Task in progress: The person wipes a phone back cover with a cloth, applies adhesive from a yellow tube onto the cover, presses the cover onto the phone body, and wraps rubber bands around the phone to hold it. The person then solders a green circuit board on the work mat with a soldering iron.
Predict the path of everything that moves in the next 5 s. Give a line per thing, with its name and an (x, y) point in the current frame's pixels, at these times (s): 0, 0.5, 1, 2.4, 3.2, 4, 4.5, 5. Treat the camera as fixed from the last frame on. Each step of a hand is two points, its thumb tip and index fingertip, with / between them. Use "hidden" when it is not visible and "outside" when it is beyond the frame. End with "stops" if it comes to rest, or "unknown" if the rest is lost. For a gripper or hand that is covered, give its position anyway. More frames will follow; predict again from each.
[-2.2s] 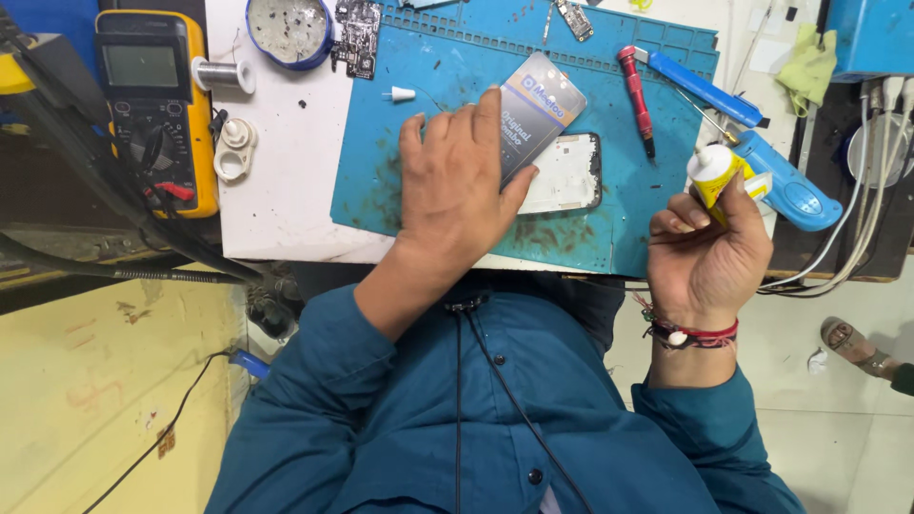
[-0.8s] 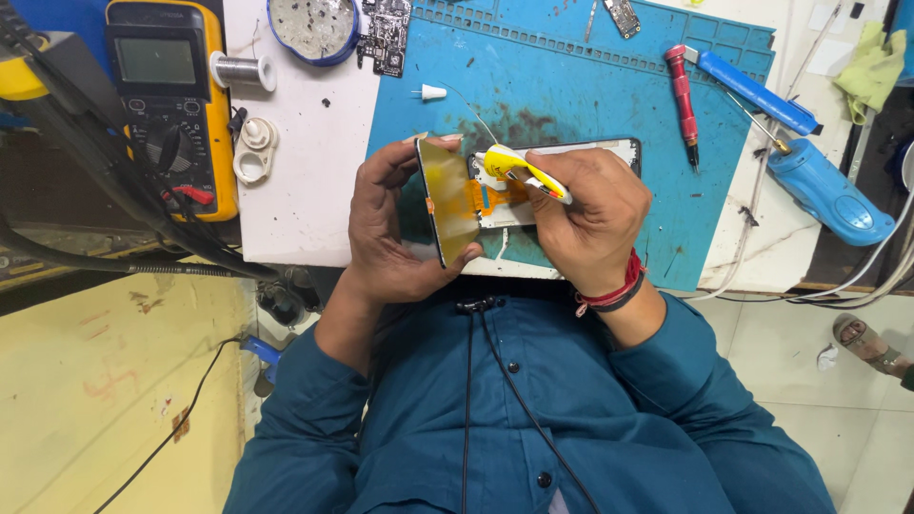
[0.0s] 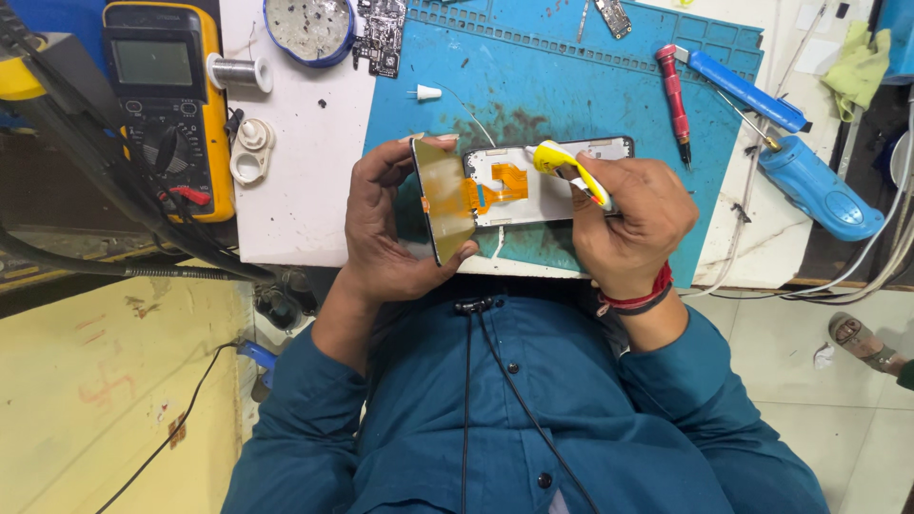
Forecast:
yellow adhesive tube: (571, 171) (624, 167) (670, 155) (683, 165) (687, 175) (704, 207) (702, 209) (700, 213)
right hand: (584, 182)/(584, 158) (630, 169)/(638, 153) (672, 152)/(684, 149) (684, 164)/(698, 161) (686, 177)/(695, 175) (701, 196)/(717, 194) (696, 197)/(714, 198) (698, 201)/(714, 202)

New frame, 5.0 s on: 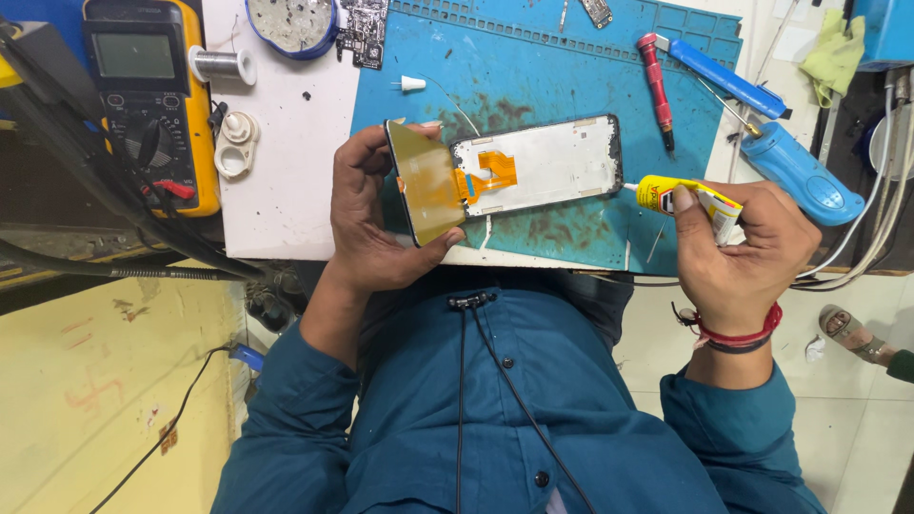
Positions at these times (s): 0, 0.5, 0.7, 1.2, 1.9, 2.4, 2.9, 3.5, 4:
yellow adhesive tube: (685, 201) (676, 208) (598, 212) (521, 209) (537, 203) (559, 201) (589, 199) (613, 197) (620, 197)
right hand: (683, 190)/(699, 191) (669, 199)/(679, 204) (603, 206)/(604, 199) (518, 205)/(522, 189) (532, 200)/(537, 186) (557, 197)/(561, 184) (585, 194)/(591, 182) (611, 192)/(612, 179) (616, 193)/(620, 177)

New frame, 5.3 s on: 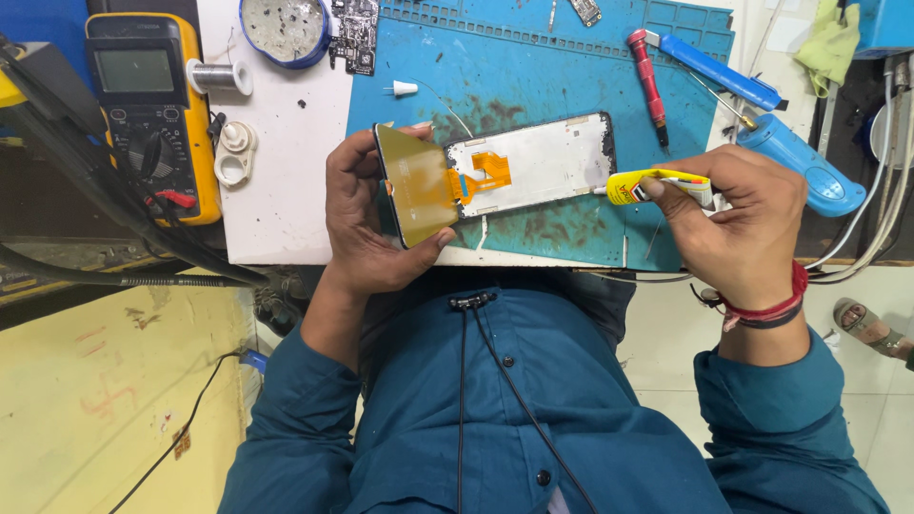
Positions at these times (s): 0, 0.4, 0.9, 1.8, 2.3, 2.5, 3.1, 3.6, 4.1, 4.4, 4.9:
black phone display panel with printed film: (416, 184) (415, 185) (415, 186) (575, 72) (572, 80) stops
yellow adhesive tube: (654, 187) (670, 187) (685, 178) (721, 165) (534, 175) (504, 167) (497, 165) (496, 169) (502, 184) (504, 193) (509, 210)
left hand: (450, 229)/(382, 139) (449, 230)/(381, 140) (446, 231)/(379, 141) (581, 123)/outside (457, 199)/(421, 124) (483, 227)/(427, 135) (491, 221)/(428, 132) stops
right hand: (646, 184)/(661, 175) (663, 184)/(677, 176) (683, 175)/(698, 163) (720, 165)/(727, 158) (543, 180)/(551, 164) (510, 170)/(519, 151) (499, 166)/(511, 151) (499, 170)/(509, 156) (503, 181)/(510, 168) (506, 190)/(512, 177) (513, 210)/(515, 196)

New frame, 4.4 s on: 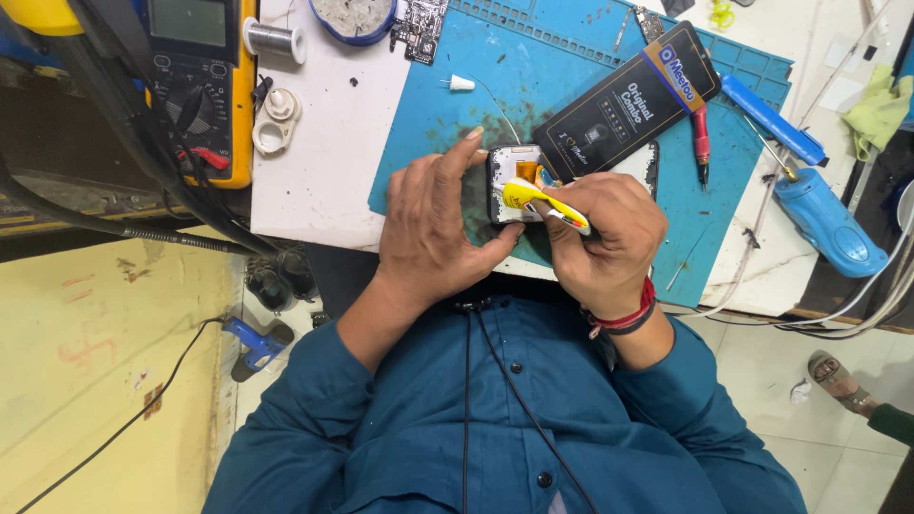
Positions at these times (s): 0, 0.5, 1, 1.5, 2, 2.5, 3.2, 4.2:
black phone display panel with printed film: (627, 103) (627, 103) (627, 103) (627, 103) (622, 111) (617, 121) (616, 162) (583, 185)
yellow adhesive tube: (541, 204) (543, 221) (543, 230) (519, 251) (368, 114) (352, 142) stops
left hand: (514, 228)/(473, 129) (513, 227)/(475, 129) (508, 231)/(473, 130) (491, 249)/(498, 191) (392, 131)/(349, 60) (471, 230)/(451, 193) (490, 236)/(479, 203) (492, 239)/(471, 180)
right hand: (540, 201)/(549, 190) (543, 222)/(548, 208) (546, 232)/(547, 217) (530, 268)/(528, 239) (653, 149)/(598, 84) (630, 140)/(555, 100) (634, 207)/(569, 137) (594, 234)/(544, 158)

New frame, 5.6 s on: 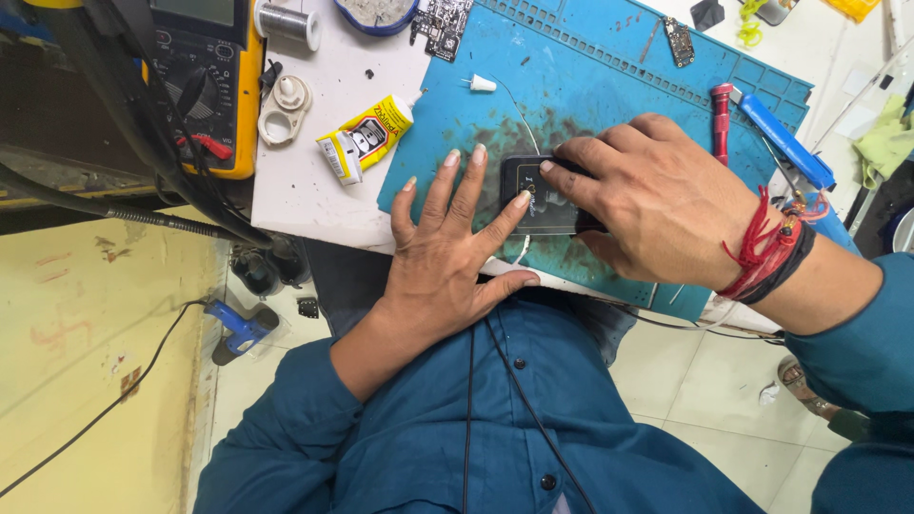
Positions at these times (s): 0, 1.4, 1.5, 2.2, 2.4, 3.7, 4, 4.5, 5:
black phone display panel with printed film: (593, 197) (577, 231) (572, 234) (571, 257) (574, 254) (599, 154) (566, 161) (574, 181) (558, 192)
phone body with white inner frame: (590, 200) (578, 236) (573, 239) (574, 261) (578, 259) (604, 154) (570, 161) (579, 181) (566, 192)
yellow-green rubber band: hidden hidden hidden hidden hidden hidden (647, 96) (638, 116) (630, 135)
left hand: (536, 281)/(525, 198) (514, 257)/(514, 207) (509, 258)/(511, 213) (531, 236)/(534, 208) (536, 231)/(545, 225) (598, 117)/(624, 102) (561, 121)/(583, 113) (577, 133)/(603, 125) (551, 150)/(585, 138)
right hand: (588, 237)/(546, 168) (557, 269)/(554, 209) (551, 283)/(549, 216) (560, 297)/(572, 263) (563, 301)/(591, 246) (670, 91)/(666, 85) (670, 99)/(670, 96) (645, 116)/(642, 101) (656, 128)/(643, 112)

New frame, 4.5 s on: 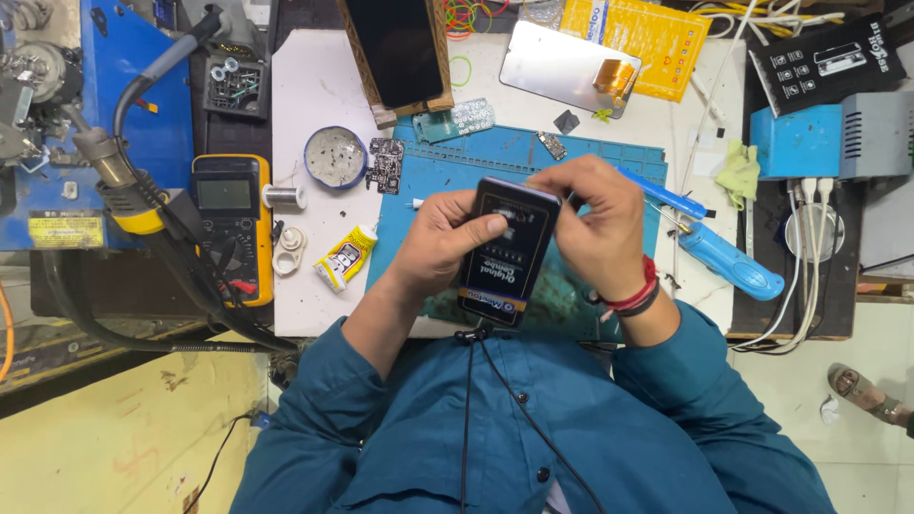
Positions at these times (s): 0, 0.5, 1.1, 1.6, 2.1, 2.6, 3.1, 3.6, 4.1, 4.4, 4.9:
black phone display panel with printed film: (506, 254) (492, 265) (506, 242) (531, 257) (474, 209) (479, 247) (471, 275) (499, 220) (495, 241) (495, 241) (502, 250)
phone body with white inner frame: (506, 254) (495, 265) (506, 242) (531, 257) (474, 209) (479, 247) (471, 275) (499, 220) (495, 241) (495, 241) (502, 250)
yellow-green rubber band: (545, 196) (544, 210) (564, 229) (527, 247) (590, 155) (516, 204) (523, 258) (450, 214) (448, 227) (446, 237) (444, 244)
yellow-green rubber band: (458, 70) (458, 70) (458, 70) (458, 70) (458, 70) (458, 70) (458, 70) (461, 67) (472, 212) (634, 279) (643, 253)
left hand: (499, 220)/(518, 209) (480, 237)/(506, 222) (503, 228)/(519, 211) (516, 266)/(513, 253) (461, 163)/(476, 147) (504, 234)/(520, 223) (510, 257)/(507, 248) (468, 239)/(475, 218) (474, 230)/(471, 214) (554, 252)/(552, 245) (534, 271)/(531, 210)
right hand: (549, 196)/(542, 187) (561, 202)/(548, 193) (545, 236)/(534, 194) (535, 299)/(526, 227) (714, 153)/(716, 98) (545, 128)/(517, 130) (527, 173)/(532, 206) (447, 54)/(455, 21) (502, 204)/(478, 192) (602, 275)/(576, 256) (592, 269)/(664, 192)

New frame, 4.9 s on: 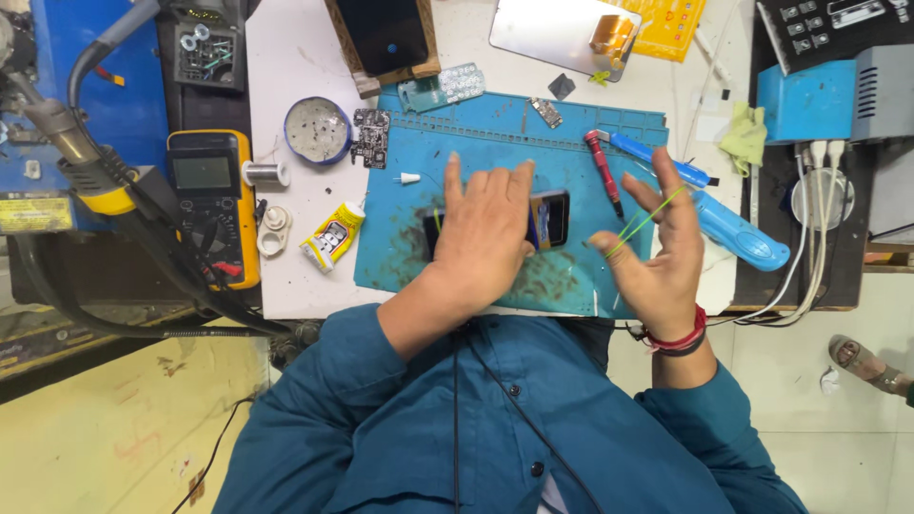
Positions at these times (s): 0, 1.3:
black phone display panel with printed film: (497, 226) (527, 286)
phone body with white inner frame: (497, 226) (527, 286)
yellow-green rubber band: (436, 221) (458, 307)
yellow-green rubber band: (643, 224) (555, 235)
left hand: (530, 247)/(527, 183) (551, 293)/(561, 276)
right hand: (590, 243)/(665, 160) (549, 128)/(524, 125)

